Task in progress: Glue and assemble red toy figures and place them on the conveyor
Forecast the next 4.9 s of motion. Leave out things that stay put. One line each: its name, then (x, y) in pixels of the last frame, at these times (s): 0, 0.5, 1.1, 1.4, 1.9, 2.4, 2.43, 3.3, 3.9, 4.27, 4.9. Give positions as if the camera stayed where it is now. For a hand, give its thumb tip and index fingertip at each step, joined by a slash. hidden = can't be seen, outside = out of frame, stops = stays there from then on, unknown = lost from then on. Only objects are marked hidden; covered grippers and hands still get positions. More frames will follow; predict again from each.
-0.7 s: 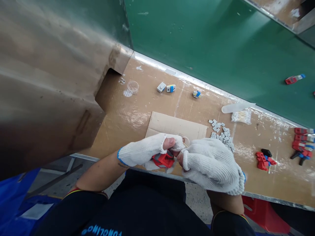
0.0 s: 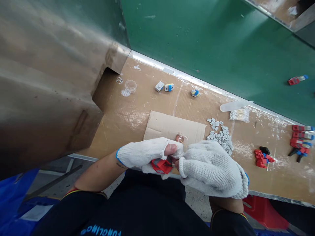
red toy robot torso: (162, 165) (144, 136) (128, 117) (102, 115) (131, 159) (129, 162) (128, 162) (110, 147) (100, 138) (120, 128) (165, 132)
white-handled craft knife: hidden hidden (239, 139) (225, 127) (207, 154) (149, 164) (148, 163) (179, 144) (217, 119) (203, 108) (202, 102)
left hand: (190, 146)/(172, 167) (148, 119)/(154, 132) (135, 116)/(131, 117) (87, 105)/(109, 111) (85, 154)/(140, 145) (90, 171)/(142, 146) (89, 170)/(142, 146) (136, 118)/(130, 123) (48, 127)/(108, 129) (98, 111)/(121, 124) (175, 135)/(162, 122)

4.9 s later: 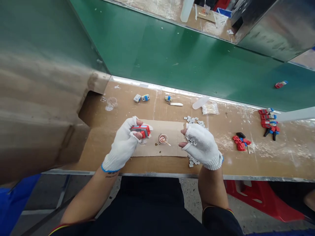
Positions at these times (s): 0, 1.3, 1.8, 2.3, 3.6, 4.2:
red toy robot torso: (141, 131) (142, 128) (144, 127) (144, 127) (151, 136) (152, 138)
wooden glue swab: (166, 142) (167, 139) (165, 138) (165, 140) (173, 138) (157, 139)
left hand: (147, 131)/(140, 124) (147, 131)/(139, 124) (148, 132)/(141, 123) (148, 131)/(143, 123) (153, 141)/(150, 134) (154, 141)/(153, 137)
right hand: (178, 140)/(178, 135) (169, 137)/(172, 144) (164, 136)/(173, 144) (166, 138)/(166, 142) (175, 138)/(180, 142) (160, 138)/(167, 145)

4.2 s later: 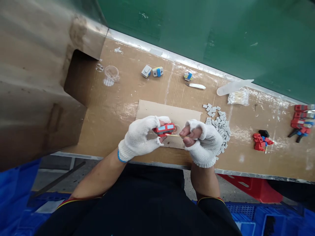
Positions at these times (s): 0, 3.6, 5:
red toy robot torso: (165, 129) hidden (144, 131)
right hand: (179, 135)/(186, 145) (181, 135)/(185, 148) (210, 113)/(206, 115)

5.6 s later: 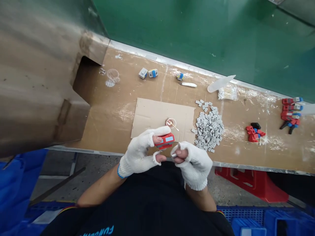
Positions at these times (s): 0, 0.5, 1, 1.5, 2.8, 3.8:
red toy robot torso: (165, 141) (167, 145) (164, 146) (163, 148) (162, 157) (161, 157)
small gray plastic plate: (174, 155) (168, 151) (165, 151) (164, 153) hidden hidden
left hand: (167, 159)/(164, 142) (164, 151)/(166, 139) (165, 150)/(157, 144) (164, 157)/(164, 144) (159, 166)/(168, 147) (163, 168)/(165, 155)
right hand: (170, 155)/(169, 156) (167, 152)/(177, 148) (163, 149)/(173, 146) (164, 150)/(162, 146) (157, 157)/(167, 162) (156, 159)/(164, 162)

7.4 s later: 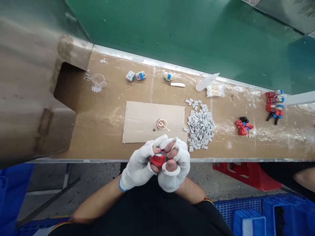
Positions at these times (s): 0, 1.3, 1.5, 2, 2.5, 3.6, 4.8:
red toy robot torso: hidden (144, 124) (143, 124) (143, 124) (144, 125) (153, 133) (153, 132)
wooden glue swab: (165, 127) (165, 128) (164, 129) (166, 126) (171, 125) (161, 133) (161, 135)

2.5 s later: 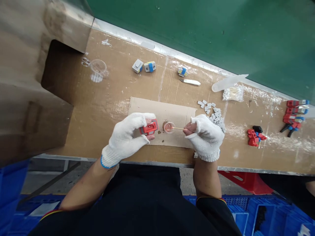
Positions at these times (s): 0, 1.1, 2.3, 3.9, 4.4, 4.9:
red toy robot torso: (149, 128) (159, 136) (159, 137) (156, 138) stops
wooden glue swab: (179, 128) (168, 139) (168, 143) (173, 138) (168, 144) (173, 142)
left hand: (152, 134)/(150, 129) (162, 144)/(165, 130) (161, 144)/(157, 138) (158, 142)/(158, 136) unknown
right hand: (181, 126)/(186, 136) (163, 133)/(177, 146) (163, 136)/(177, 149) (170, 131)/(181, 147) (164, 137)/(178, 152) (168, 136)/(184, 148)

